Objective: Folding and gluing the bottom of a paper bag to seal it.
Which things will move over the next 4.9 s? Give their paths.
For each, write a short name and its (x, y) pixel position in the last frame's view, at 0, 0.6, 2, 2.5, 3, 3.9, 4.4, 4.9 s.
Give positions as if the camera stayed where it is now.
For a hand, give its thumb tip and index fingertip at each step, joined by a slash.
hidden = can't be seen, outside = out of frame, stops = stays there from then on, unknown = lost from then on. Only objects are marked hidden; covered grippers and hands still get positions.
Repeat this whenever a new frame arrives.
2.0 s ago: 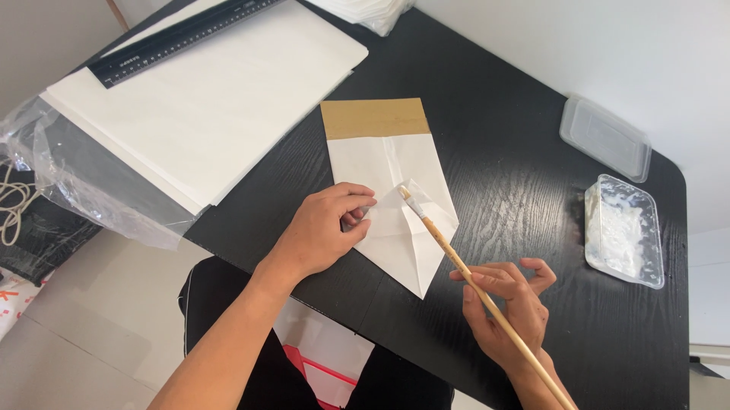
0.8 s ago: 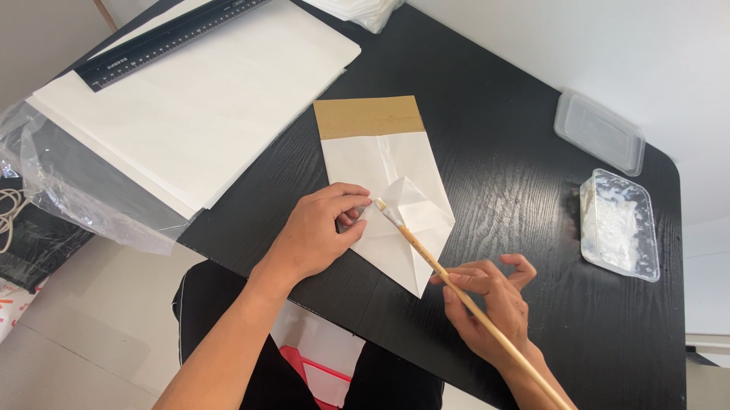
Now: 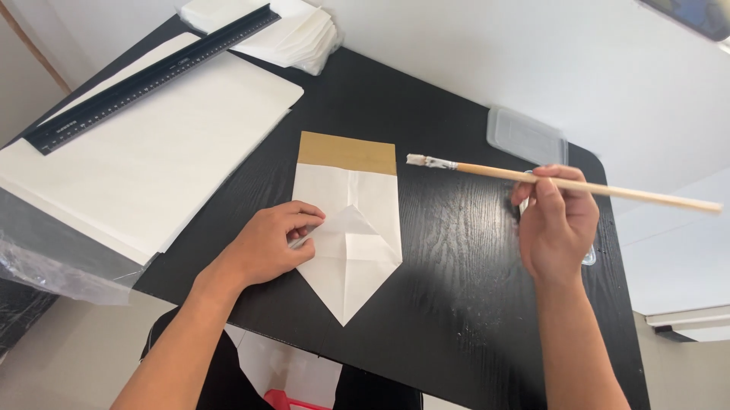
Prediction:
long wooden glue brush: (553, 182) (492, 176) (483, 168) stops
right hand: (544, 180)/(535, 177) (467, 182)/(458, 185) (458, 175)/(448, 180) (456, 175)/(446, 178) (454, 176)/(446, 179) (457, 175)/(448, 181) (457, 176)/(448, 182) (460, 172)/(450, 175)

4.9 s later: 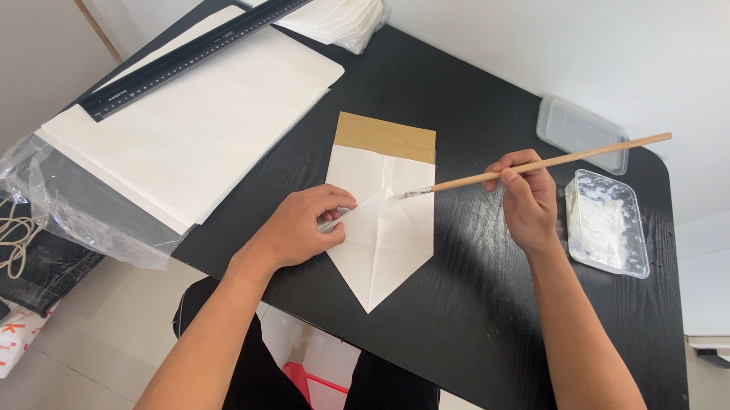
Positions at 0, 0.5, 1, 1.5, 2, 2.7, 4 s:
white paper bag with brown band: (381, 202) (381, 202) (380, 202) (368, 191) (369, 193) (372, 191) (375, 197)
long wooden glue brush: (529, 167) (540, 165) (527, 168) (512, 265) (484, 272) (622, 255) (671, 322)
left hand: (342, 226)/(355, 209) (343, 225)/(355, 210) (343, 226)/(355, 209) (353, 228)/(356, 210) (354, 228)/(353, 211) (350, 228)/(355, 214) (359, 232)/(355, 215)
right hand: (507, 166)/(494, 169) (518, 168)/(506, 172) (509, 166)/(496, 163) (485, 239)/(488, 233) (454, 241)/(452, 238) (588, 224)/(601, 227) (684, 391)/(708, 360)

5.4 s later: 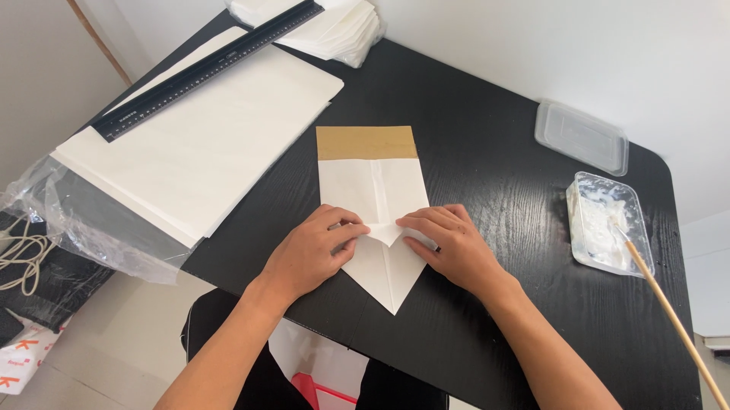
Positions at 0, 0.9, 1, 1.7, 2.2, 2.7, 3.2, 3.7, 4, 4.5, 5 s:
left hand: (355, 240)/(366, 234) (357, 250)/(373, 248) (358, 251)/(373, 250) (361, 249)/(376, 253) (363, 250)/(376, 257) (341, 233)/(351, 228) (352, 251)/(371, 251) (355, 252)/(376, 252) stops
right hand: (407, 238)/(398, 225) (409, 243)/(398, 243) (410, 243)/(398, 244) (409, 245)/(394, 249) (406, 251)/(392, 259) (410, 253)/(393, 261) (411, 253)/(392, 261) (412, 254)/(391, 261) (442, 235)/(416, 230) (434, 241)/(405, 238) (423, 252)/(391, 259)

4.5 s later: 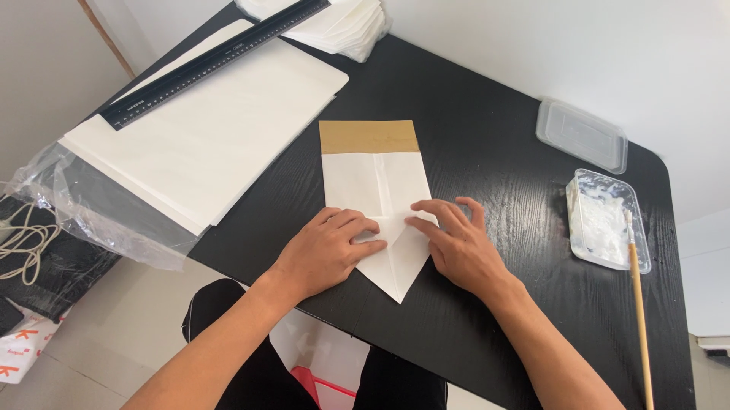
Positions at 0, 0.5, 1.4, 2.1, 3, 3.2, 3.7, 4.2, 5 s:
long wooden glue brush: (639, 303) (639, 303) (639, 303) (641, 311) (667, 285) (666, 286) (669, 292) stops
left hand: (362, 243)/(380, 246) (362, 243)/(380, 247) (359, 245)/(383, 238) (357, 247)/(380, 242) (357, 247)/(379, 242) (358, 246)/(378, 244) (352, 248)/(376, 241) (351, 243)/(374, 240) (366, 280)/(371, 259)
right hand: (437, 234)/(408, 230) (426, 244)/(394, 251) (437, 254)/(406, 246) (637, 334)/(662, 322) (671, 301)/(682, 292) (670, 305)/(679, 293) (641, 277)/(668, 254) (432, 279)/(410, 265) (433, 289)/(410, 265)

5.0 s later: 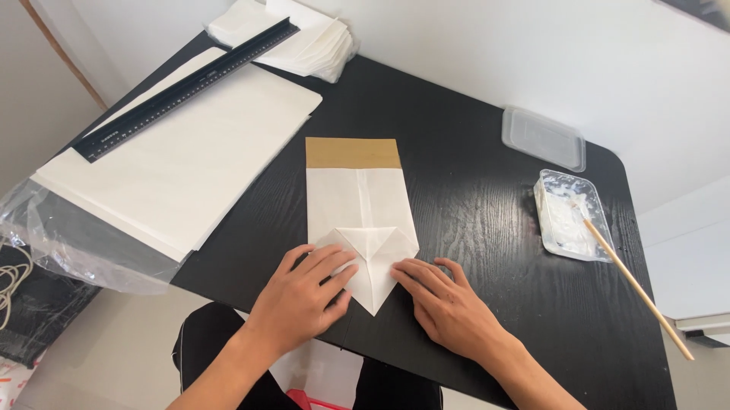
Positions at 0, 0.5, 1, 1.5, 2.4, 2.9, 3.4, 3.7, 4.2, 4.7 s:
left hand: (351, 289)/(354, 269) (359, 328)/(365, 287) (358, 329)/(372, 303) (383, 317)/(383, 295) (403, 313)/(396, 275) (404, 314)/(395, 281) (396, 327)/(383, 310) (393, 332)/(378, 318) (348, 315)/(341, 280) (354, 320)/(348, 289)
right hand: (416, 293)/(392, 271) (417, 303)/(391, 281) (431, 309)/(383, 294) (430, 311)/(394, 284) (430, 308)/(403, 277) stops

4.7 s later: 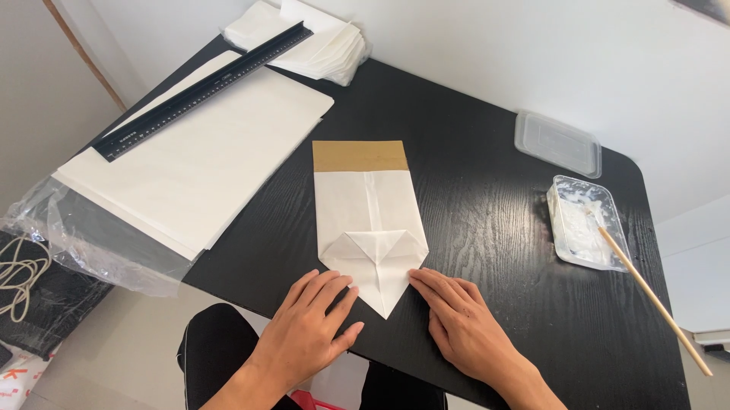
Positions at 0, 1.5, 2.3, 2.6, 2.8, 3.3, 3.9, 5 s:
white paper bag with brown band: (367, 218) (369, 265) (375, 268) (365, 252) (364, 240) (362, 228) (361, 226) (354, 218)
left hand: (361, 323)/(355, 291) (354, 352)/(352, 348) (349, 361)/(343, 357) (355, 340)/(340, 344) (355, 321)/(339, 331) (355, 298)/(344, 308) (349, 294)/(372, 269) (356, 282)/(364, 256)
right hand: (433, 310)/(410, 279) (401, 381)/(406, 342) (405, 359)/(408, 356) (408, 331)/(409, 327) (407, 313)/(409, 313) (405, 297)/(408, 296) (408, 290)/(412, 290) (379, 347)/(404, 277)

